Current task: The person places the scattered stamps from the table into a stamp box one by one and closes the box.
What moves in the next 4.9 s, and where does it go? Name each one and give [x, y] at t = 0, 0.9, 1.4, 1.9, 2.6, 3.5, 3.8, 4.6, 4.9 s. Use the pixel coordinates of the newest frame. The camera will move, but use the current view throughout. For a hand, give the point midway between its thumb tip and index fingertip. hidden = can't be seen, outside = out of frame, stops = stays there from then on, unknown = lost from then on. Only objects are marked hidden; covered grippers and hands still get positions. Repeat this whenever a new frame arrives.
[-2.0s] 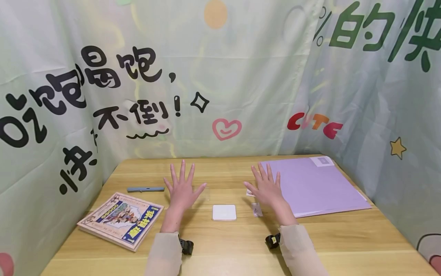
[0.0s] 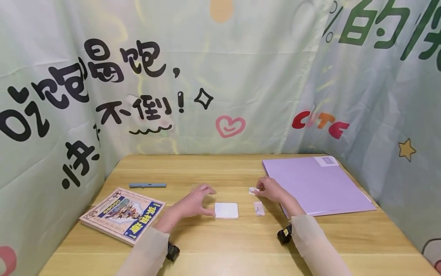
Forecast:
white stamp with orange picture: [254, 191] [254, 190] [254, 190] [253, 191] [254, 192] [252, 193] [250, 194] [236, 199] [230, 201]
right hand: [260, 192] [260, 192] [260, 192] [260, 191] [260, 192] [258, 192] [256, 192] [242, 197] [235, 200]

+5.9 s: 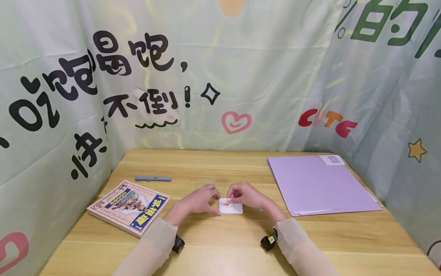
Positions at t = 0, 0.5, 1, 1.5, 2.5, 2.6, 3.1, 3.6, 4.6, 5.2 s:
right hand: [232, 201] [232, 202] [232, 203] [233, 204] [241, 199] [243, 199] [260, 200] [268, 203] stops

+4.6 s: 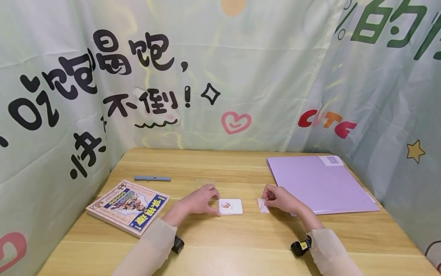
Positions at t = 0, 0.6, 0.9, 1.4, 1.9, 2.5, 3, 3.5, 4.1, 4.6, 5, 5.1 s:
pale purple stamp: [263, 205] [259, 204] [257, 204] [250, 204] [242, 203] [237, 204] stops
right hand: [269, 202] [266, 201] [264, 201] [257, 201] [249, 200] [244, 201] stops

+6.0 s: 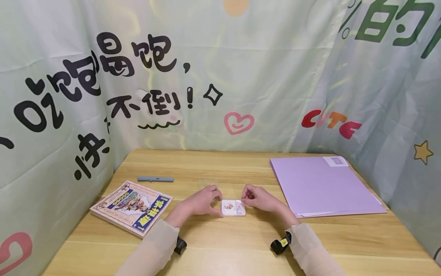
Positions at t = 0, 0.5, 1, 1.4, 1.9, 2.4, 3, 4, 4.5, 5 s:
clear plastic box lid: [209, 189] [209, 189] [209, 189] [209, 189] [210, 188] [210, 188] [212, 189] [230, 199] [233, 205] [233, 206]
left hand: [226, 210] [226, 208] [216, 189] [210, 185] [206, 187] [207, 189] [211, 191] [227, 201] [230, 206] [231, 209]
right hand: [246, 202] [243, 194] [235, 189] [226, 187] [219, 188] [219, 190] [222, 190] [240, 201] [244, 207] [244, 208]

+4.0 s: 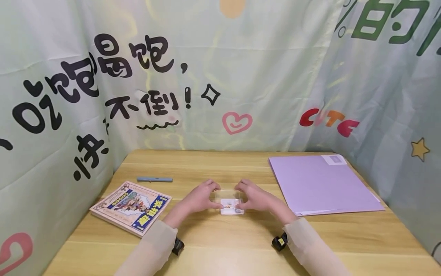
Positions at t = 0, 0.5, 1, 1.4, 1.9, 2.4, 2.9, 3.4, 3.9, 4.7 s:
left hand: [226, 200] [229, 205] stops
right hand: [239, 200] [243, 205] [242, 207] stops

